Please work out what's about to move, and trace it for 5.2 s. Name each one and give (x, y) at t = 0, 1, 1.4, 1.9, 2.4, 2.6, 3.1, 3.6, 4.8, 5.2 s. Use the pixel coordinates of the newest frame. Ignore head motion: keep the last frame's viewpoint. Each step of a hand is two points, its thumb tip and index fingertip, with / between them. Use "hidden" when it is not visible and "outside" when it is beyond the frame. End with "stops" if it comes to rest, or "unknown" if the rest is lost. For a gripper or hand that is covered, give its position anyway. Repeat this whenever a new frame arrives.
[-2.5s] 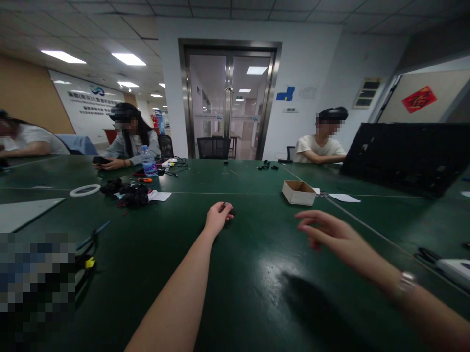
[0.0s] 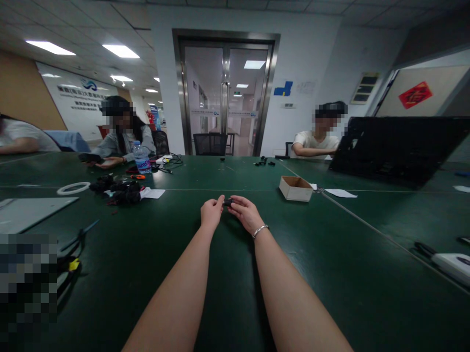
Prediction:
left hand: (223, 196)/(223, 208) (228, 200)/(227, 197) (227, 199)/(224, 199) stops

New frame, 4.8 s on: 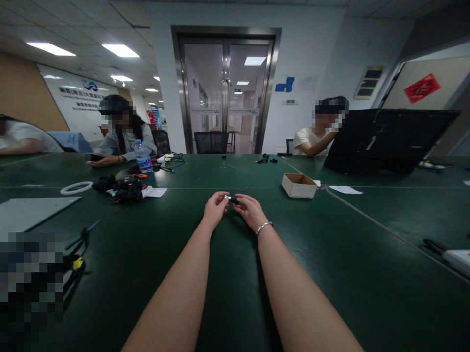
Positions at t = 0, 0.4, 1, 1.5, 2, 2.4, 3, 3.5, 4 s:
left hand: (229, 198)/(228, 195) (229, 197)/(228, 198) (226, 194)/(224, 202) (229, 195)/(228, 196) (230, 195)/(229, 188) (228, 196)/(228, 201) (222, 193)/(223, 209) (221, 193)/(223, 209) (225, 195)/(225, 205)
right hand: (236, 198)/(237, 195) (235, 199)/(236, 196) (233, 201)/(235, 196) (235, 197)/(235, 196) (235, 194)/(235, 198) (232, 198)/(235, 197) (230, 204)/(232, 196) (229, 206)/(231, 197) (232, 198)/(234, 197)

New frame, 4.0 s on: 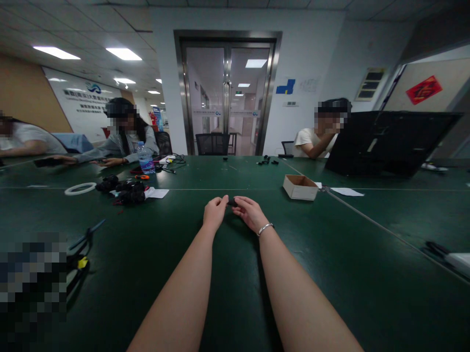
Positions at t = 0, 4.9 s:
right hand: (233, 199)/(235, 198) (225, 216)/(225, 210)

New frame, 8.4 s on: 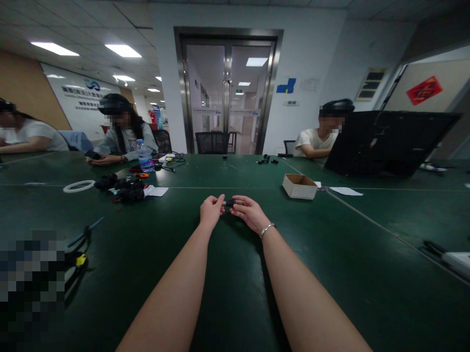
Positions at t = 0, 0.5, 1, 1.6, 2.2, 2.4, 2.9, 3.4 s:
left hand: (223, 196)/(222, 203) (224, 194)/(225, 200) (227, 200)/(226, 196) (226, 199)/(227, 196) (226, 199)/(230, 198) stops

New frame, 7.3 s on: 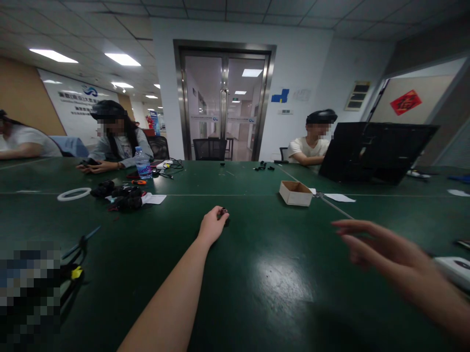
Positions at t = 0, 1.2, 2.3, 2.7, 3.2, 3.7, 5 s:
left hand: (228, 214)/(227, 212) (225, 207)/(223, 205) (219, 202)/(221, 215) (225, 207)/(223, 206) (224, 204)/(222, 213) (220, 201)/(220, 215) (221, 204)/(223, 203)

